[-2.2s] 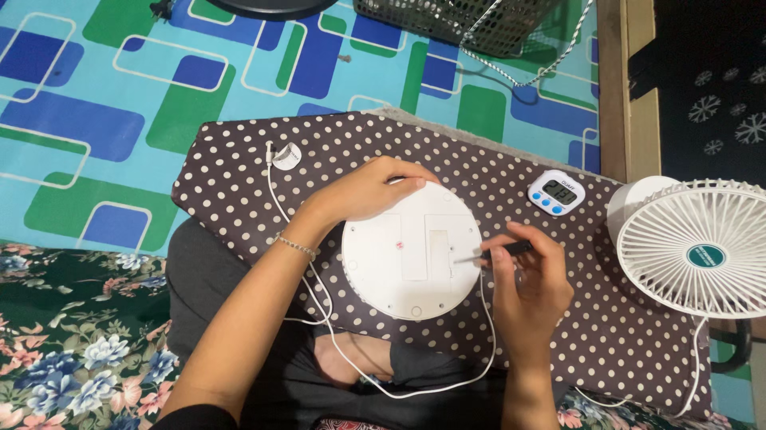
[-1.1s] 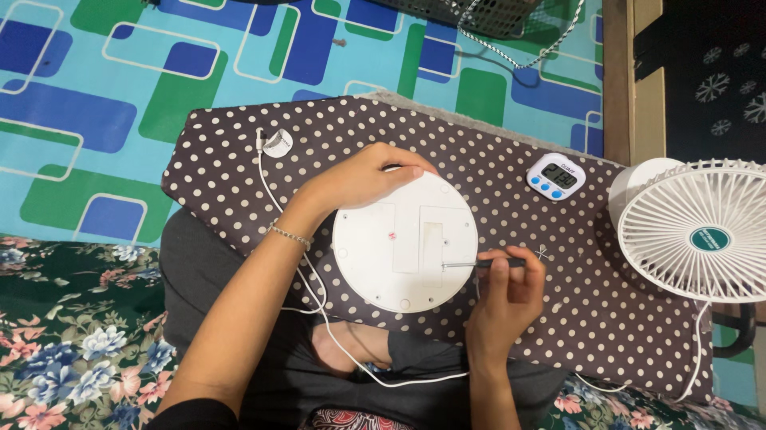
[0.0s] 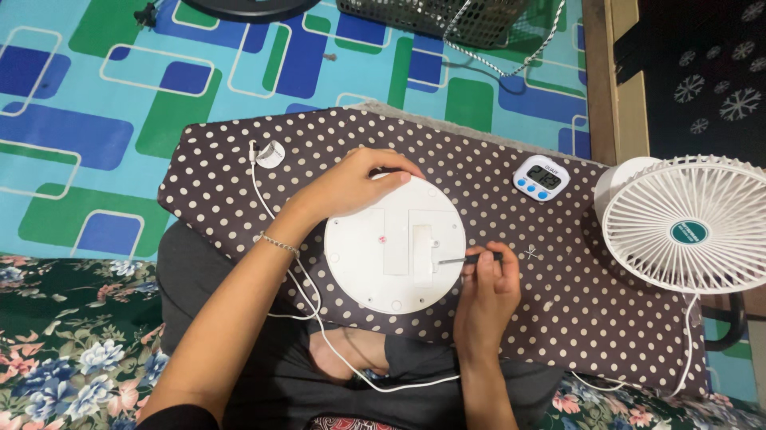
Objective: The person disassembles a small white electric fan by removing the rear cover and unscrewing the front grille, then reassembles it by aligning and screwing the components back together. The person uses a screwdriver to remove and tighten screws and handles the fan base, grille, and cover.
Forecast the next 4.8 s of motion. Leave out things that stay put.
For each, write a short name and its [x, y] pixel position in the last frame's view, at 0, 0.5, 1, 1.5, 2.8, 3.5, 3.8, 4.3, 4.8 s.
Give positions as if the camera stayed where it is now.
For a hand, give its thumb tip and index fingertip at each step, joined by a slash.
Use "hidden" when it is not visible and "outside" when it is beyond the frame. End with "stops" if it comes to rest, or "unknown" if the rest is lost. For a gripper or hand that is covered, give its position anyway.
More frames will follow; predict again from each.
small black-handled screwdriver: [474, 258] [510, 266] [504, 273] hidden [242, 318] [242, 318] [242, 318] hidden hidden
white rectangular battery cover: [423, 248] [450, 271] [481, 295] [515, 321] [428, 279] [350, 292] [356, 292] [367, 312] [289, 242]
left hand: [410, 177]/[418, 177] [431, 268]/[467, 265] [437, 277]/[460, 275] [521, 316]/[529, 293] [425, 291]/[416, 269] [356, 303]/[359, 274] [351, 307]/[356, 296] [347, 308]/[358, 319] [253, 228]/[291, 262]
right hand: [486, 254]/[491, 243] [524, 264]/[528, 255] [502, 271]/[508, 263] [490, 282]/[514, 246] [469, 278]/[469, 270] [371, 278]/[369, 278] [365, 282]/[368, 283] [376, 303]/[381, 288] [344, 226]/[352, 202]

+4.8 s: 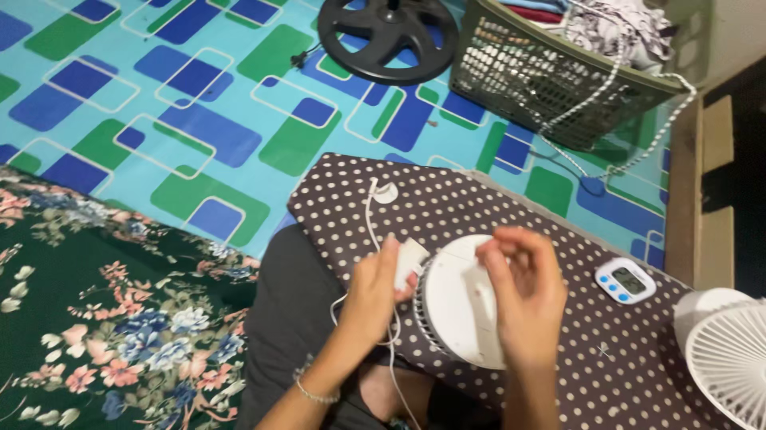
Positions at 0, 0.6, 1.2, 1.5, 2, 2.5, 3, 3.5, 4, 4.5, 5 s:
white rectangular battery cover: [408, 263] [377, 247] [406, 242] [430, 265] [448, 263] [464, 271] [467, 273] [463, 267] [473, 265] [480, 270] [472, 280]
small white printed wipe: [385, 192] [408, 196] [435, 225] [458, 239] [569, 264] [482, 261] [480, 262] [481, 262] [501, 257] [497, 262] [495, 276]
left hand: [391, 244]/[414, 280] [387, 248]/[394, 253] [400, 242]/[418, 256] [445, 248]/[449, 261] [444, 252]/[452, 276] [458, 261]/[461, 275] [459, 260]/[459, 276] [453, 257]/[452, 274] [464, 255]/[460, 272] [471, 264]/[470, 281] [464, 263]/[462, 287]
right hand: [491, 252]/[499, 232] [413, 198]/[414, 186] [444, 234]/[450, 211] [457, 249]/[466, 237] [553, 256]/[572, 255] [480, 262]/[491, 258] [481, 266]/[494, 263] [480, 263]/[494, 261] [502, 257]/[514, 260] [495, 267]/[508, 270] [496, 274]/[506, 277]

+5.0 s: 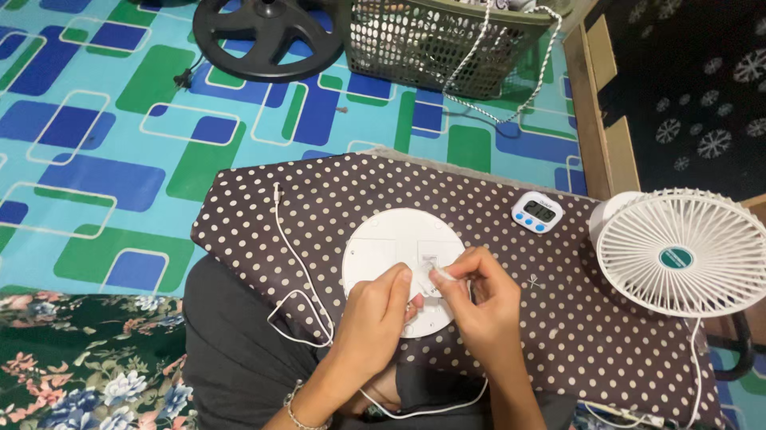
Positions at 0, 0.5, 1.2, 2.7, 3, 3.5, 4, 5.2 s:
white rectangular battery cover: [416, 283] [395, 283] [405, 286] [409, 276] [391, 264] [383, 268] [372, 270] [351, 276]
small white printed wipe: [436, 276] [443, 280] [426, 266] [428, 272] [456, 272] [429, 282] [426, 264] [417, 267]
left hand: [404, 268]/[410, 291] [408, 282]/[392, 299] [417, 285]/[397, 303] [400, 263]/[388, 283] [377, 245]/[374, 263] [428, 272]/[417, 259] [410, 263]/[411, 258] [398, 268]/[394, 268]
right hand: [442, 272]/[452, 274] [443, 279]/[451, 271] [429, 270]/[439, 268] [435, 270]/[442, 271] [470, 267]/[463, 261] [450, 273]/[437, 272] [452, 268]/[445, 242] [440, 265]/[451, 242]

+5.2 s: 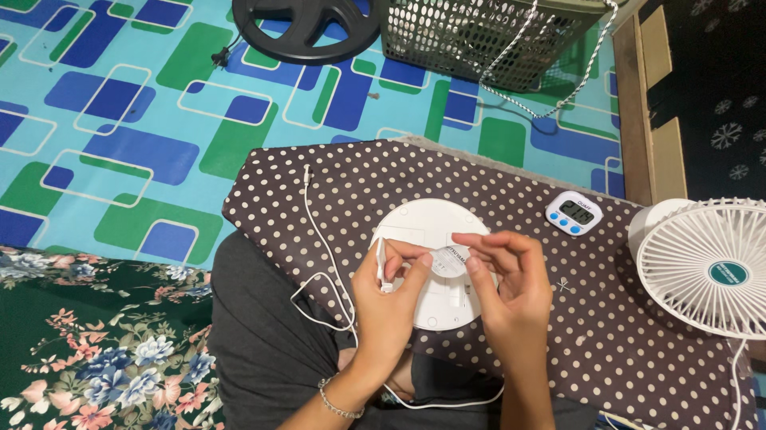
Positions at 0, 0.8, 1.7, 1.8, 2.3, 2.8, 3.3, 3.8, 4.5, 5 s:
white rectangular battery cover: [382, 264] [407, 255] [427, 275] [427, 277] [439, 271] [430, 269] [416, 277] [411, 281] [423, 279] [436, 266]
small white printed wipe: [449, 260] [467, 255] [466, 259] [465, 260] [468, 259] [458, 263] [456, 265] [458, 262] [457, 274] [463, 255]
left hand: [429, 260]/[425, 260] [406, 255]/[408, 256] [447, 269]/[428, 278] [444, 266]/[430, 280] [435, 273]/[430, 276] [428, 271]/[425, 278] [439, 266]/[427, 274] [436, 267]/[433, 271] [434, 263]/[430, 270] [428, 268]/[430, 280]
right hand: [473, 260]/[486, 238] [471, 264]/[473, 239] [459, 268]/[471, 235] [456, 270]/[469, 235] [458, 265]/[467, 251] [464, 263]/[463, 253] [467, 264]/[460, 251] [480, 260]/[486, 228] [460, 285]/[467, 285] [454, 267]/[470, 273]

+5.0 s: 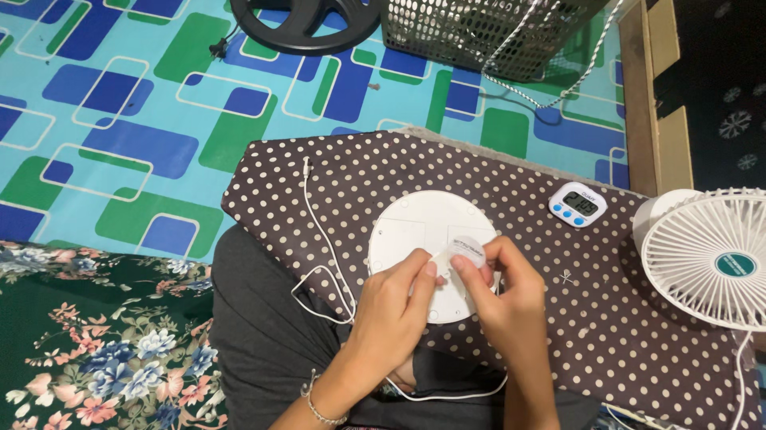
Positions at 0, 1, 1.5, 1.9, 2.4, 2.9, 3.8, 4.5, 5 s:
white rectangular battery cover: [438, 264] [432, 263] [421, 275] [412, 270] [407, 252] [417, 252] [411, 255] [436, 259] [439, 260]
small white printed wipe: [464, 253] [463, 261] [467, 262] [488, 262] [468, 277] [439, 270] [453, 265] stops
left hand: [430, 266]/[432, 278] [428, 262]/[438, 282] [423, 258]/[429, 290] [407, 247]/[421, 282] [375, 222]/[427, 228] [389, 232]/[440, 228] [380, 229]/[427, 232] [423, 239]/[471, 247] [428, 240]/[474, 248]
right hand: [456, 265]/[472, 272] [455, 271]/[478, 285] [457, 272]/[474, 283] [472, 272]/[479, 275] [455, 287]/[467, 295] [433, 281]/[456, 295] [438, 276]/[462, 294] [445, 268]/[471, 287] [446, 269]/[470, 290]

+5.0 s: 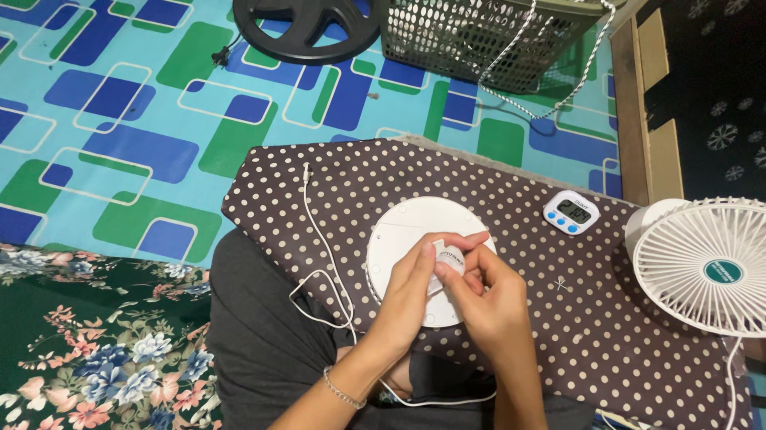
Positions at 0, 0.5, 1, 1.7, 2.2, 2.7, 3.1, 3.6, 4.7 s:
white rectangular battery cover: [436, 258] [431, 271] [437, 276] [436, 269] [437, 268] [434, 268] hidden hidden [307, 238]
small white printed wipe: [450, 260] [455, 262] [454, 258] [456, 265] [453, 258] [456, 260] [470, 239] [432, 209] [264, 189]
left hand: [425, 238]/[470, 247] [412, 240]/[450, 247] [429, 249]/[450, 241] [430, 248]/[444, 238] [430, 247]/[443, 237] [422, 237]/[439, 230] [383, 216]/[392, 201] [364, 223]/[355, 193] [254, 191]/[235, 183]
right hand: [444, 268]/[467, 288] [446, 270]/[472, 290] [444, 267]/[465, 284] [452, 274]/[478, 292] [448, 266]/[470, 282] [451, 268]/[478, 287] [464, 250]/[467, 253] [432, 222]/[432, 217] [330, 214]/[316, 169]

